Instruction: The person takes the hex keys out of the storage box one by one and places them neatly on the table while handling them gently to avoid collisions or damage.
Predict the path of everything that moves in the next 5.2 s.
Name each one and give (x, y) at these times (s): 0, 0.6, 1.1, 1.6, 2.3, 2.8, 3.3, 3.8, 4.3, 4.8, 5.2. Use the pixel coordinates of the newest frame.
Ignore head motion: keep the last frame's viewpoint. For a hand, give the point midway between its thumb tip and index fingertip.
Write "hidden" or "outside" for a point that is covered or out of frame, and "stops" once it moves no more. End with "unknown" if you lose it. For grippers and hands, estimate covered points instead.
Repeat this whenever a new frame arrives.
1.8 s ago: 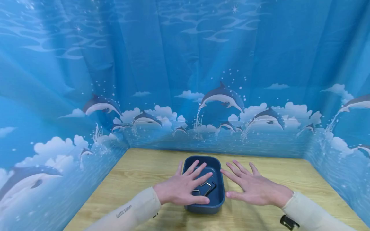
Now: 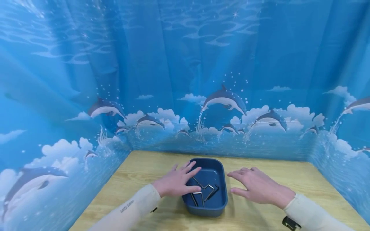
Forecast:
silver hex key: (199, 184) (199, 184) (199, 184) (199, 184) (199, 184) (199, 184) (194, 182) (196, 183) (198, 184) (219, 182) (236, 182)
left hand: (201, 177) (190, 172) stops
right hand: (228, 182) (228, 190) (219, 188) (203, 186) (197, 184) (202, 186) (203, 186) (203, 184) (210, 178) (229, 174) (239, 178)

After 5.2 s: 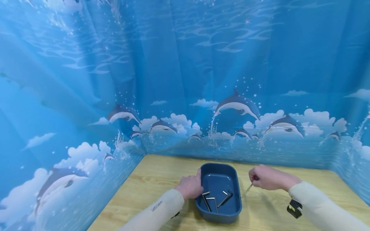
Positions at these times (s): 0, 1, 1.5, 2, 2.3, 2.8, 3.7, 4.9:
silver hex key: (251, 185) (247, 201) (246, 203) (249, 206) (250, 205) (251, 199) (253, 199) (250, 194)
right hand: (253, 185) (248, 195) (246, 197) (250, 200) (248, 198) (251, 195) (250, 193) (248, 188)

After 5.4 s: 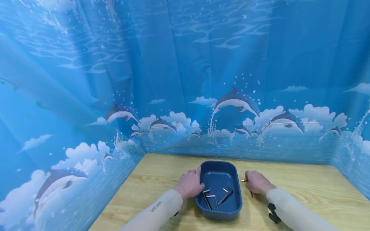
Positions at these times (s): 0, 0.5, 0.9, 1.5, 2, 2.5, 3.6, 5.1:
silver hex key: (216, 200) (216, 200) (216, 200) (216, 200) (216, 200) (216, 200) (218, 202) (237, 183)
right hand: (248, 184) (246, 182) (237, 177) (219, 182) (215, 186) (211, 190) (213, 194) (240, 174)

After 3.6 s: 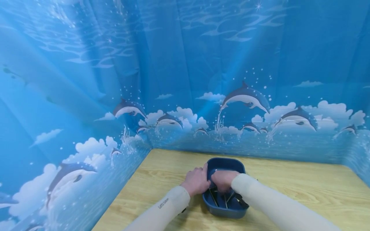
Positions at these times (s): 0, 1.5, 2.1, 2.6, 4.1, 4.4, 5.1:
silver hex key: (225, 199) (245, 181) (264, 181) (272, 194) (270, 189) stops
right hand: (220, 191) (248, 172) (266, 174) (273, 183) (268, 181) stops

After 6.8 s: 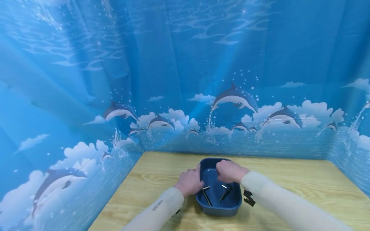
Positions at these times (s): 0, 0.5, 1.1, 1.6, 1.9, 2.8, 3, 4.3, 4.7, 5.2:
silver hex key: (224, 193) (224, 193) (224, 194) (220, 194) (219, 189) (229, 176) (236, 173) (268, 191) (268, 192) (269, 194)
right hand: (220, 179) (222, 184) (225, 186) (219, 184) (216, 179) (231, 167) (240, 166) (270, 183) (268, 185) (267, 187)

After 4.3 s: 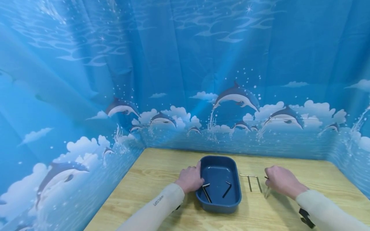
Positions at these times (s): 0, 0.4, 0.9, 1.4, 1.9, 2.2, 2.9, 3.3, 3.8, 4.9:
right hand: (270, 182) (267, 184) (267, 185) (267, 186) (266, 183) (265, 181) (264, 178) (263, 178) (262, 178) (234, 173)

